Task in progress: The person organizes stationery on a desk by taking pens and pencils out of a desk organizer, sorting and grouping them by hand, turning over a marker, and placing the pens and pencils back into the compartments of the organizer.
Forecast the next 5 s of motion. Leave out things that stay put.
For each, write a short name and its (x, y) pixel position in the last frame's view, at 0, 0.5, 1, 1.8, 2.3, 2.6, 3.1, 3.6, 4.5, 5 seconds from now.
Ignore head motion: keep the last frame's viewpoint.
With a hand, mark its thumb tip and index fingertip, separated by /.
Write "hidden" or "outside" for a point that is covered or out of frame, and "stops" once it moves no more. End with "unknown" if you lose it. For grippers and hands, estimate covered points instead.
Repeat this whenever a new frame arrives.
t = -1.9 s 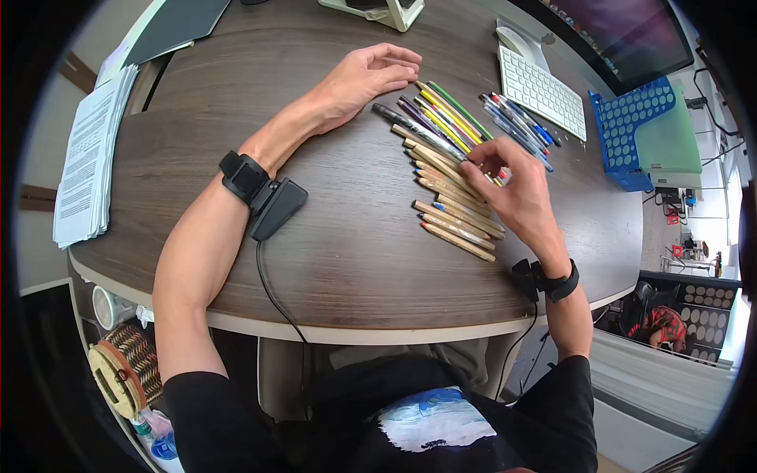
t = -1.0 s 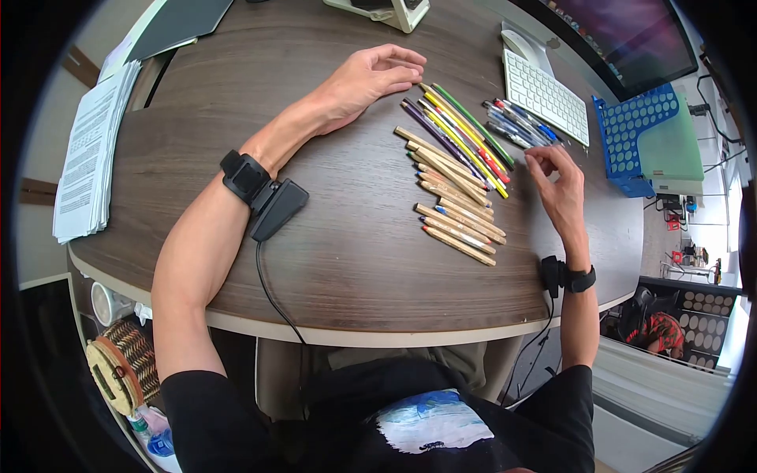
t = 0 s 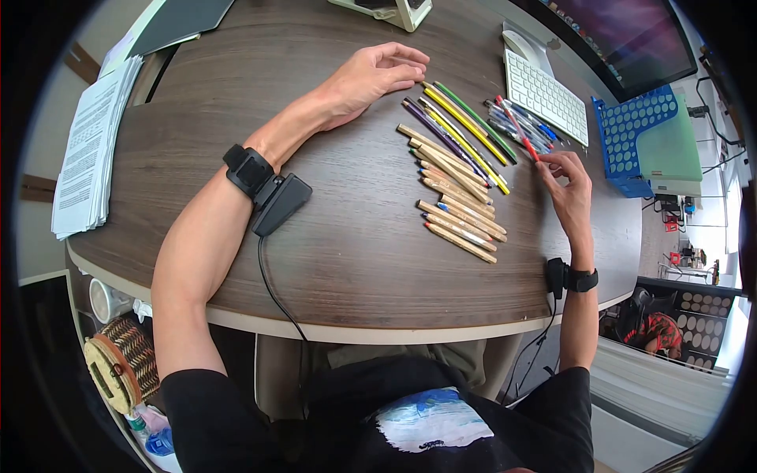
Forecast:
bunch of thick wooden pencils: (454, 196) (454, 196) (454, 196) (454, 196) (454, 196) (454, 196) (454, 196) (461, 223) (391, 189) (333, 127)
red pen: (518, 130) (503, 132) (506, 133) (506, 133) (506, 133) (506, 133) (506, 133) hidden hidden hidden
right hand: (542, 166)/(544, 156) (529, 157)/(529, 145) (504, 159)/(507, 142) (529, 135)/(511, 128) (527, 143)/(515, 139) (522, 150)/(510, 146) (525, 150)/(511, 146) (520, 144)/(507, 145) (515, 153)/(501, 148) (516, 153)/(503, 151)

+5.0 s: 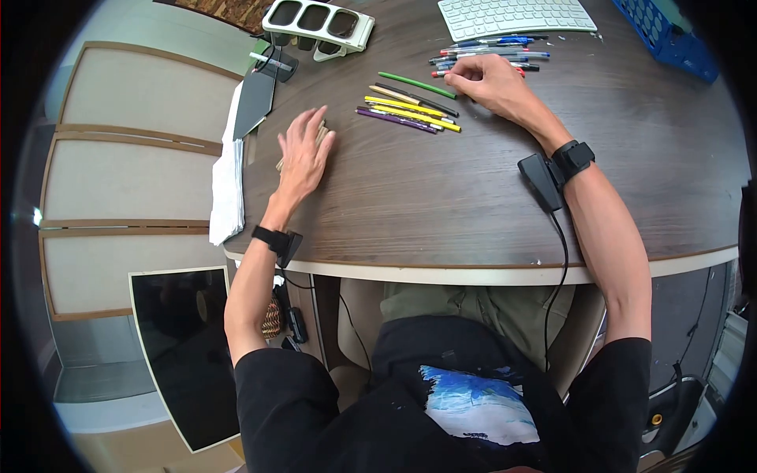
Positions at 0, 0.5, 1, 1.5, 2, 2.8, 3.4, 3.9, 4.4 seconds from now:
single wooden pencil: (395, 95) (397, 96) (324, 99) hidden hidden hidden hidden hidden hidden
left hand: (330, 134)/(324, 109) (380, 99)/(388, 87) (313, 118)/(311, 105) (305, 164)/(286, 149) (319, 138)/(305, 115) (412, 136)/(405, 79) (421, 129)/(418, 97) (410, 127)/(407, 105) (407, 132)/(402, 111)

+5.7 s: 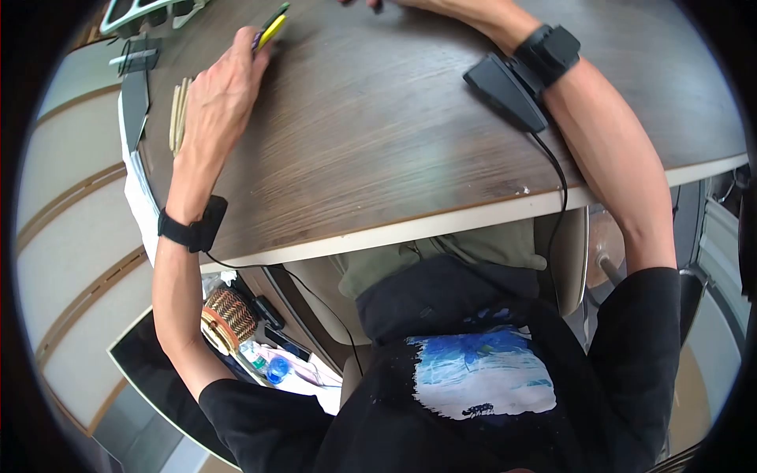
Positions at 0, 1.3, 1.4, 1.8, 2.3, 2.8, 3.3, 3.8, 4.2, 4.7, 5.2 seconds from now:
bunch of yellow, green and purple pencils: (263, 38) outside outside outside outside outside outside outside hidden hidden hidden
left hand: (266, 53)/(253, 41) (365, 4)/outside (372, 5)/outside outside/(226, 2) outside outside (110, 137)/(116, 127) (129, 147)/(135, 137) (133, 138)/(137, 132) (136, 136)/(139, 128) (139, 134)/(141, 124)

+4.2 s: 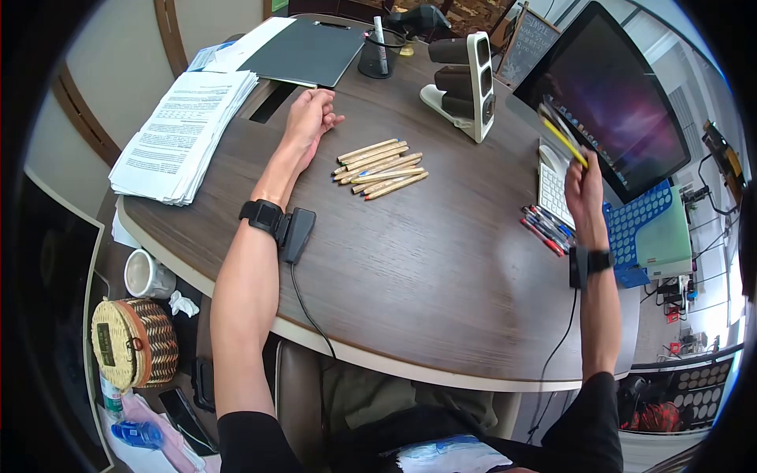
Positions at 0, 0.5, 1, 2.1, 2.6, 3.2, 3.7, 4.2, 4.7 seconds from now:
bunch of yellow, green and purple pencils: (564, 132) (513, 70) (494, 61) hidden hidden hidden hidden hidden (496, 64)
bunch of ballpoint pens: (548, 228) (548, 228) (548, 228) (545, 225) (544, 224) (565, 202) (573, 221) (569, 216) (527, 131)
left hand: (329, 93)/(334, 96) (332, 97)/(336, 96) (334, 99)/(337, 96) (339, 103)/(342, 101) stops
right hand: (586, 147)/(582, 155) (544, 81)/(540, 88) (516, 49)/(507, 62) (551, 247)/(562, 223) (555, 255)/(558, 228) (547, 224)/(548, 220) (559, 213)/(562, 211) (555, 206)/(554, 206) (517, 147)/(526, 140)

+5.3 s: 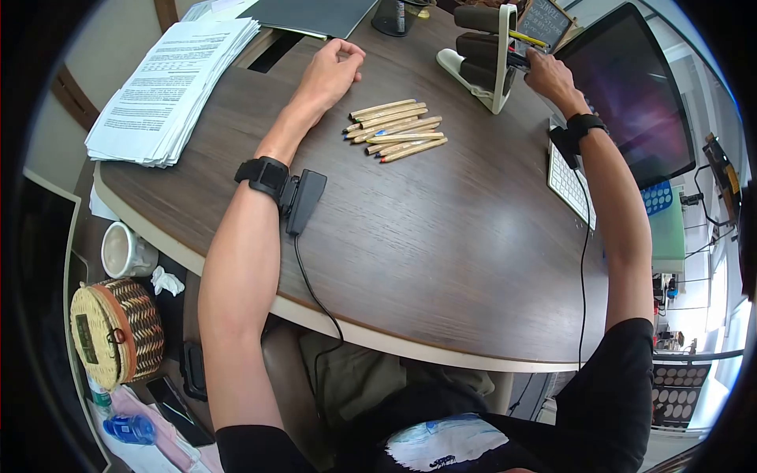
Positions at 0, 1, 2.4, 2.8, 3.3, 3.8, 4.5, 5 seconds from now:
bunch of thick wooden pencils: (395, 130) (395, 130) (379, 120) (404, 123) (509, 164) (552, 173) (532, 169) (531, 169)
right hand: (534, 72)/(531, 60) (531, 76)/(531, 58) (406, 148)/(362, 96) (412, 149)/(401, 114) (496, 178)/(498, 160) (545, 154)/(549, 156) (513, 163)/(522, 157) (509, 170)/(513, 167)

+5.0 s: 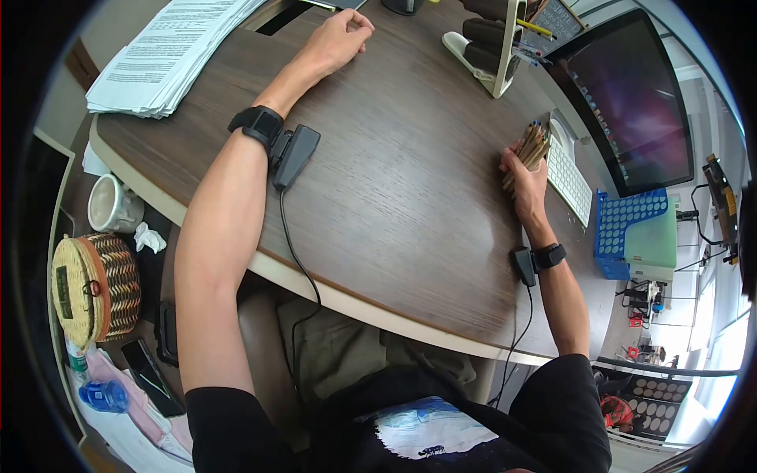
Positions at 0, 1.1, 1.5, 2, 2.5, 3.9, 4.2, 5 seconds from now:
bunch of thick wooden pencils: (528, 154) (518, 158) (525, 162) (514, 159) stops

